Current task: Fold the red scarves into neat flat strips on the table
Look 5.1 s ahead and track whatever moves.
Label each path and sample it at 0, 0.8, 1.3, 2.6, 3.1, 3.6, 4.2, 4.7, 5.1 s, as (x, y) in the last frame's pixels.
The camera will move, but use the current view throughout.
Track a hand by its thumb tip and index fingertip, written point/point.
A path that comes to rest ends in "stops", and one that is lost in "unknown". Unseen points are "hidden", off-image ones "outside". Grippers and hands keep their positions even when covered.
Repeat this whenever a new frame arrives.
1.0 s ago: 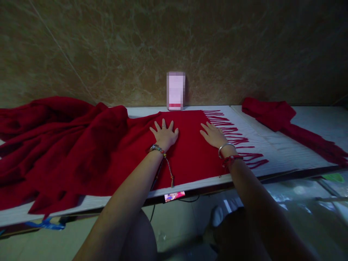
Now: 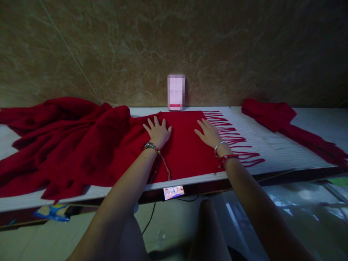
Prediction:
left hand: (169, 126)/(162, 120) (152, 126)/(144, 115) (132, 128)/(123, 120) (121, 134)/(110, 126) stops

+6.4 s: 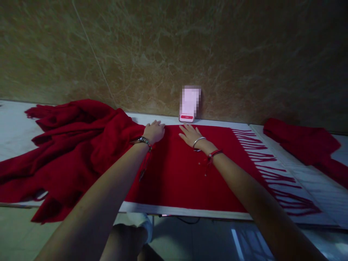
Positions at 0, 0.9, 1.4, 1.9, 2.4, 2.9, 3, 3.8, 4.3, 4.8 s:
large red fringed scarf: (148, 159) (143, 156) (142, 156) (143, 159) (142, 156) (141, 157) (141, 156) (140, 160) (140, 153) (139, 156)
left hand: (162, 129)/(162, 125) (153, 125)/(158, 122) (152, 119)/(152, 121) (146, 126)/(150, 130) (140, 111)/(140, 113) (131, 120)/(131, 120) (128, 117)/(127, 119) (129, 133)/(132, 133) (130, 102)/(128, 101) (121, 104)/(118, 105)

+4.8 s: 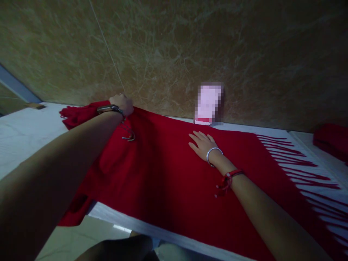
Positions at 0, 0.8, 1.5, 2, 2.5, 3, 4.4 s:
left hand: (133, 105)/(131, 106) (160, 142)/(159, 131) stops
right hand: (189, 143)/(188, 135) (190, 143)/(191, 134) (193, 142)/(193, 135) (173, 147)/(170, 136) (210, 106)/(222, 88) (212, 115)/(220, 100) (185, 136)/(185, 125)

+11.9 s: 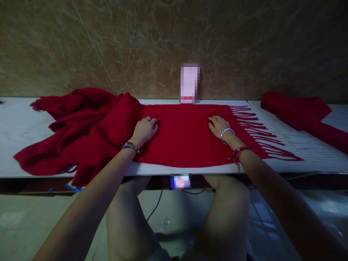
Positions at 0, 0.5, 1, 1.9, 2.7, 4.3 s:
left hand: (157, 125)/(157, 121) (160, 119)/(159, 119) (164, 117)/(162, 113) (163, 117)/(161, 113) (163, 117)/(161, 113) (165, 117)/(165, 113)
right hand: (209, 124)/(206, 120) (196, 118)/(195, 115) (192, 121)/(192, 115) (188, 124)/(184, 119) (187, 124)/(184, 117) (218, 111)/(218, 107)

